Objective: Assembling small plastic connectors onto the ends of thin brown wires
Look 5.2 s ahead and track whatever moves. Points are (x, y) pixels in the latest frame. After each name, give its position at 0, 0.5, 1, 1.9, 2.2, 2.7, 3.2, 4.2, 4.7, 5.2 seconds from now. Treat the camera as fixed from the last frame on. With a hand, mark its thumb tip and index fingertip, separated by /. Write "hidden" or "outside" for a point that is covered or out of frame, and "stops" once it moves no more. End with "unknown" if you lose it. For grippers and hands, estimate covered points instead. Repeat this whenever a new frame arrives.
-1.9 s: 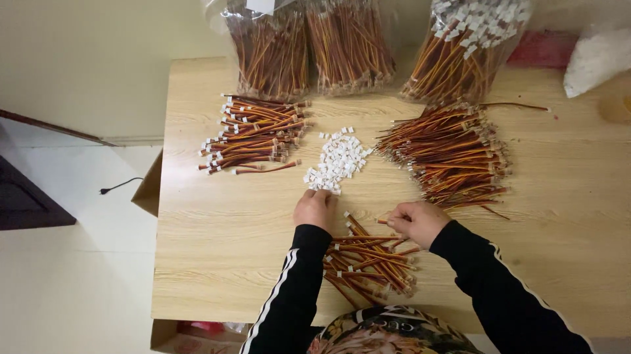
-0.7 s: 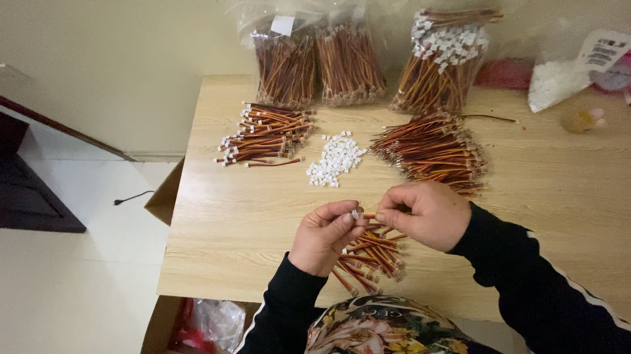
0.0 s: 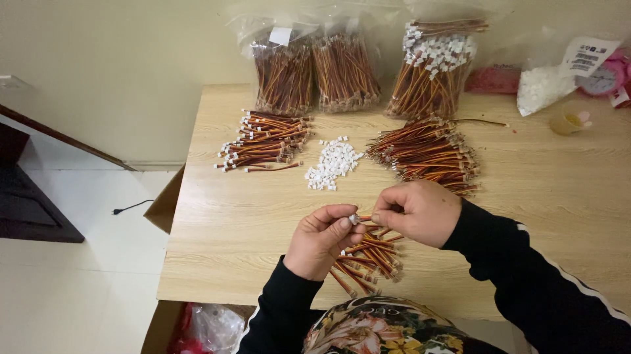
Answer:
brown and orange wire: (369, 218) (368, 218) (365, 218) (361, 215) (358, 212) stops
small white plastic connector: (354, 219) (355, 219) (353, 217) (352, 213) (347, 210) stops
right hand: (378, 220)/(384, 222) (376, 216)/(384, 217) (373, 218)/(383, 220) (367, 212)/(377, 216) (364, 213)/(373, 216) (362, 210)/(372, 214) (361, 209)/(366, 211) (363, 211)/(369, 211) (362, 214)/(366, 212) (360, 211)/(362, 217)

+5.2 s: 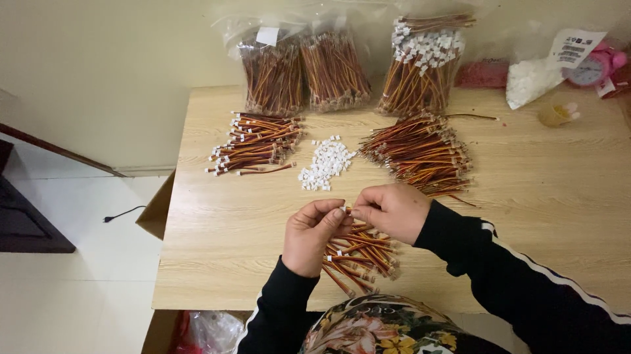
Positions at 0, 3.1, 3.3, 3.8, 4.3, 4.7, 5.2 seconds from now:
brown and orange wire: hidden (437, 131) (410, 166) (422, 170) (423, 172) (414, 168) (376, 197)
left hand: (340, 212)/(342, 203) (399, 272)/(374, 190) (409, 195)/(385, 134) (413, 184)/(418, 180) (377, 194)/(379, 196) (365, 193)/(365, 204) (367, 200)/(372, 201)
right hand: (357, 212)/(359, 217) (473, 138)/(473, 130) (445, 167)/(442, 154) (423, 175)/(421, 173) (470, 147)/(471, 160) (463, 149)/(462, 131) (379, 194)/(386, 196)

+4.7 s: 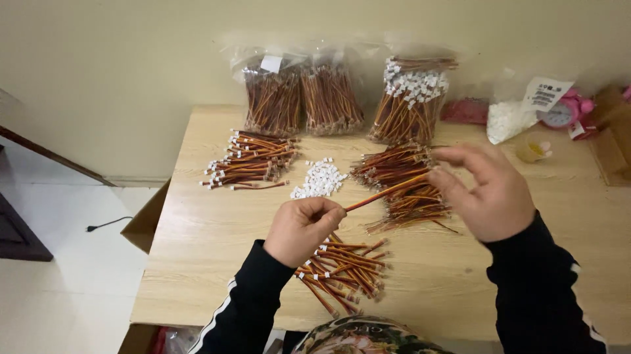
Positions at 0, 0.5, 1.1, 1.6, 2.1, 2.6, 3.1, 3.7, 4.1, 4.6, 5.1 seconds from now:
brown and orange wire: (386, 192) (352, 217) (349, 221) (345, 240) (346, 236) (360, 225) (358, 210) (354, 231) stops
small white plastic connector: hidden hidden hidden hidden hidden hidden (328, 192) (341, 228) (345, 230) stops
left hand: (342, 213)/(341, 223) (344, 219)/(349, 221) (342, 223)/(342, 222) (337, 243)/(342, 245) (327, 229)/(327, 227) (320, 213)/(320, 209) (330, 200)/(328, 192) (340, 232)/(341, 221) (343, 235)/(343, 224) stops
right hand: (428, 177)/(428, 161) (355, 215)/(362, 217) (354, 220)/(361, 222) (349, 241)/(352, 243) (352, 239)/(354, 241) (365, 226)/(366, 231) (363, 211)/(365, 215) (360, 230)/(365, 233) (361, 234)/(369, 236) stops

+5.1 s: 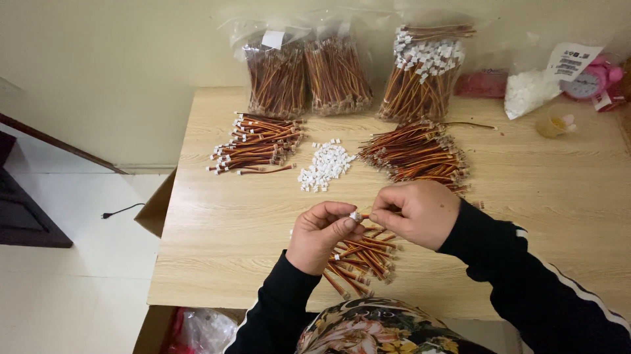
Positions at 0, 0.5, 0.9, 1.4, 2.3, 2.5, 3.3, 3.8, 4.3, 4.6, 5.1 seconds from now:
brown and orange wire: (367, 216) (365, 212) (364, 212) (363, 211) (361, 210) (359, 210) (355, 211) (352, 207) (347, 210) (355, 236) (349, 226)
small white plastic connector: (355, 216) (353, 213) (353, 213) (353, 210) (353, 209) (351, 207) (348, 208) (346, 205) (340, 208) (319, 232) (316, 224)
left hand: (354, 221)/(353, 209) (350, 218)/(351, 207) (352, 219)/(352, 208) (350, 214)/(350, 205) (350, 212)/(352, 202) (349, 210)/(353, 204) (345, 209)/(349, 202) (341, 208)/(346, 202) (340, 214)/(342, 211) (320, 234)/(318, 229) (322, 229)/(319, 218)
right hand: (374, 217)/(382, 218) (372, 214)/(380, 216) (371, 213)/(379, 215) (370, 211)/(379, 214) (366, 210)/(372, 210) (365, 212)/(369, 212) (356, 211)/(366, 214) (355, 207)/(364, 212) (352, 208)/(367, 215) (442, 176)/(438, 170) (449, 165)/(450, 166)

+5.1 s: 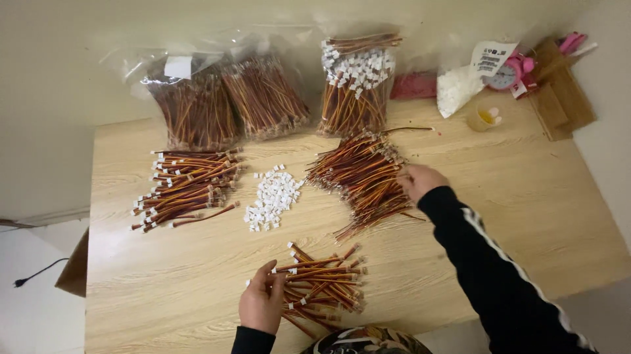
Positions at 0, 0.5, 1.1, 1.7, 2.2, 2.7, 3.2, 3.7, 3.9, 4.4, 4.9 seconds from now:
brown and orange wire: (386, 178) (359, 201) (352, 249) (354, 263) (330, 258) (302, 272) (306, 273) (308, 268) (307, 271) (302, 271) (306, 268)
left hand: (282, 275)/(276, 263) (330, 263)/(314, 235) (360, 285)/(339, 244) (322, 284)/(329, 282) (298, 279)/(304, 280) (274, 272)/(295, 267) (296, 276)/(299, 274) (299, 273)/(300, 264) (296, 269)/(298, 262) (291, 268)/(295, 264) (278, 265)/(291, 260)
right hand: (399, 179)/(400, 179) (378, 194)/(379, 188) (373, 244)/(370, 238) (383, 236)/(383, 243) (353, 241)/(355, 220) (313, 268)/(313, 269) (314, 274)/(319, 275) (319, 266)/(320, 270) (316, 272)/(315, 277) (311, 271)/(311, 274) (317, 269)/(319, 273)

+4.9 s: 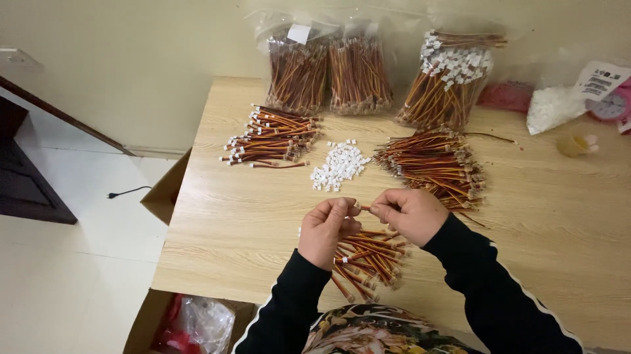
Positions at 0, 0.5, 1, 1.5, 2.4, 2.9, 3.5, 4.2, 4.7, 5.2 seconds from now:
brown and orange wire: (366, 208) (366, 210) (367, 210) (366, 205) (358, 226) (359, 205) (373, 191) (384, 207) (383, 213) (382, 212)
left hand: (342, 199)/(352, 201) (353, 204)/(356, 206) (356, 205)/(357, 208) (348, 197)/(356, 200) (350, 226)/(353, 229) (348, 205)/(344, 203) (336, 196)/(335, 194) (359, 198)/(366, 194) (362, 206)/(371, 201) (360, 206)/(370, 200)
right hand: (376, 211)/(376, 215) (375, 212)/(378, 217) (376, 209)/(379, 214) (377, 207)/(378, 212) (366, 228)/(365, 232) (365, 208)/(366, 211) (379, 193)/(378, 197) (391, 209)/(392, 212) (392, 213)/(396, 217) (392, 216)/(397, 220)

